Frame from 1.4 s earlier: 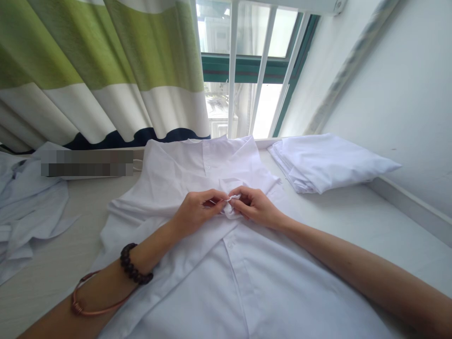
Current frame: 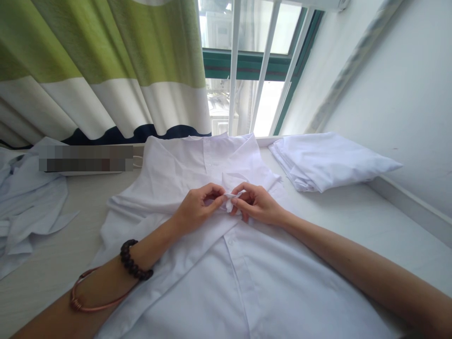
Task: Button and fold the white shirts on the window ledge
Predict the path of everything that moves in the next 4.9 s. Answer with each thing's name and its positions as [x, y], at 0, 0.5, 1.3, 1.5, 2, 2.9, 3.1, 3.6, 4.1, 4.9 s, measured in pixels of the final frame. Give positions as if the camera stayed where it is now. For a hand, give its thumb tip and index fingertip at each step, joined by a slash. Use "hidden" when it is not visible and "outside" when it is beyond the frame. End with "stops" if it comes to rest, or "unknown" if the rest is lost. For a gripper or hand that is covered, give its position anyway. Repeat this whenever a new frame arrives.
left hand: [229, 197]/[227, 197] [226, 196]/[223, 195] [227, 203]/[227, 200] [227, 205]/[228, 203] [226, 207]/[228, 203] [225, 209]/[223, 209] [222, 208]/[226, 209] [220, 204]/[225, 206] [223, 207]/[226, 206] [221, 209]/[227, 209]
right hand: [232, 202]/[233, 197] [231, 202]/[231, 200] [230, 204]/[230, 194] [230, 205]/[230, 201] [229, 209]/[233, 207] [232, 210]/[234, 212] [233, 210]/[235, 211] [235, 207]/[233, 205] stops

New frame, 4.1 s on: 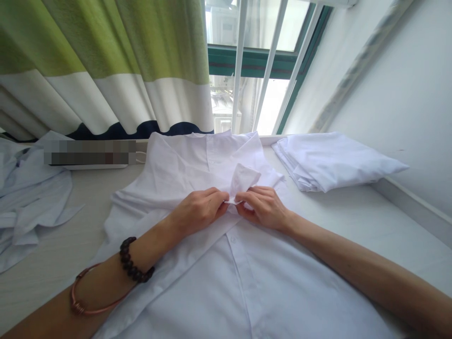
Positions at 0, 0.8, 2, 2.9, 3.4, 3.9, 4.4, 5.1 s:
left hand: [227, 204]/[229, 203] [225, 206]/[230, 206] [226, 202]/[227, 202] [221, 193]/[225, 197] [219, 208]/[220, 186] [191, 170]/[200, 166] [176, 145]/[173, 146] [137, 199]/[149, 190]
right hand: [239, 203]/[237, 204] [239, 205]/[236, 205] [236, 205]/[234, 204] [271, 179]/[282, 193] [283, 182]/[281, 175] unknown

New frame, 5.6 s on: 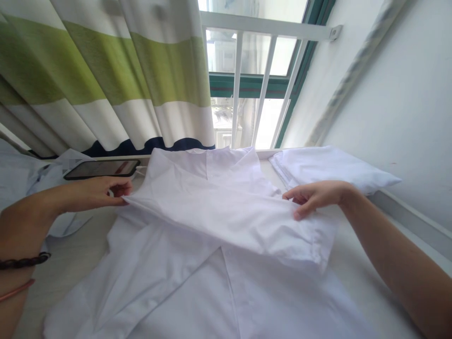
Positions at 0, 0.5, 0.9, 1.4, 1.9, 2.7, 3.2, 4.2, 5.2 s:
white long-sleeved button-up shirt: [219, 254] [222, 252] [223, 252] [227, 248] [224, 250] [222, 249] [220, 250] [222, 246] [223, 250]
right hand: [296, 219]/[283, 213] [301, 226]/[297, 215] [290, 220]/[291, 206] [307, 281]/[308, 267] [317, 266]/[316, 266] [310, 275]/[318, 266] [300, 220]/[305, 223] [254, 225]/[247, 200] [232, 197]/[233, 181]

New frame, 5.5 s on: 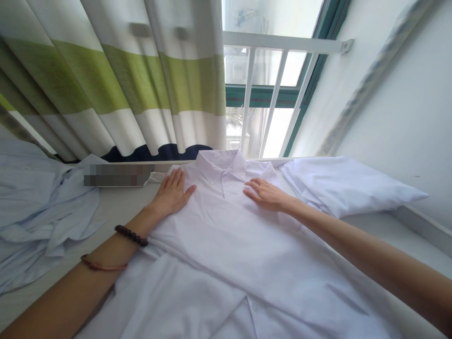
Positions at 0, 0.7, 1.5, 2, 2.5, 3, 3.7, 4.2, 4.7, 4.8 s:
white long-sleeved button-up shirt: [234, 260] [231, 250] [227, 221] [227, 212] [236, 262] [238, 268] [237, 269] [238, 271] [231, 267] [231, 266]
right hand: [244, 192]/[244, 185] [237, 166]/[242, 164] [234, 145]/[238, 148] [250, 143]/[254, 149] [273, 239]/[271, 236] [274, 268]/[260, 237] [262, 247]/[266, 247] [261, 245]/[259, 232] [276, 179]/[285, 185] [275, 180]/[284, 186]

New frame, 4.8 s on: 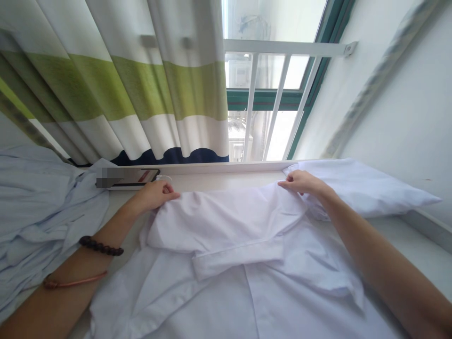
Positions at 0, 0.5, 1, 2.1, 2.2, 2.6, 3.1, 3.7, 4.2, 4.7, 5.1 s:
white long-sleeved button-up shirt: [237, 268] [236, 267] [236, 264] [235, 265] [235, 265] [236, 265] [236, 266] [241, 261] [244, 259] [245, 262] [247, 264]
left hand: [181, 193]/[169, 195] [172, 189]/[169, 189] [177, 190]/[178, 194] [175, 188]/[174, 191] [174, 190]/[172, 192] [170, 187]/[168, 189] [204, 207]/[199, 193] [215, 192]/[212, 185] [229, 219]/[219, 216] [227, 212]/[222, 207] [225, 228]/[212, 233]
right hand: [280, 182]/[289, 189] [284, 179]/[286, 182] [282, 185]/[281, 187] [282, 182]/[279, 183] [281, 184]/[279, 186] [283, 182]/[281, 185] [254, 196]/[255, 184] [255, 192]/[253, 182] [263, 218]/[264, 211] [267, 210]/[276, 216] [270, 225]/[280, 226]

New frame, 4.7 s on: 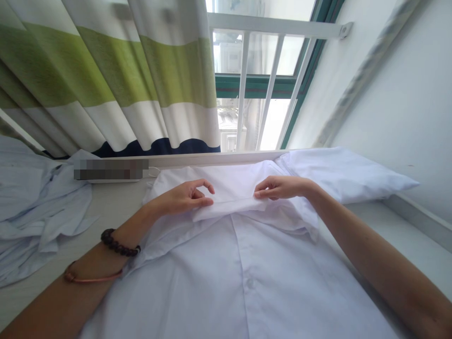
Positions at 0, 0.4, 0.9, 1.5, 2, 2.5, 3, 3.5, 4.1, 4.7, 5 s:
left hand: [214, 203]/[211, 198] [213, 219]/[200, 224] [212, 221]/[205, 218] [226, 218]/[230, 200] [222, 213]/[229, 200] [221, 215]/[227, 203] [225, 219]/[224, 223] [223, 216]/[220, 223] [221, 213]/[217, 223] [219, 218]/[215, 219] [216, 209]/[210, 213]
right hand: [256, 199]/[265, 205] [258, 214]/[268, 215] [256, 214]/[264, 216] [250, 209]/[260, 210] [257, 210]/[265, 203] [258, 220]/[275, 222] [246, 228]/[250, 219] [246, 216]/[252, 223] [244, 215]/[251, 220] [247, 217]/[249, 214] [246, 207]/[249, 209]

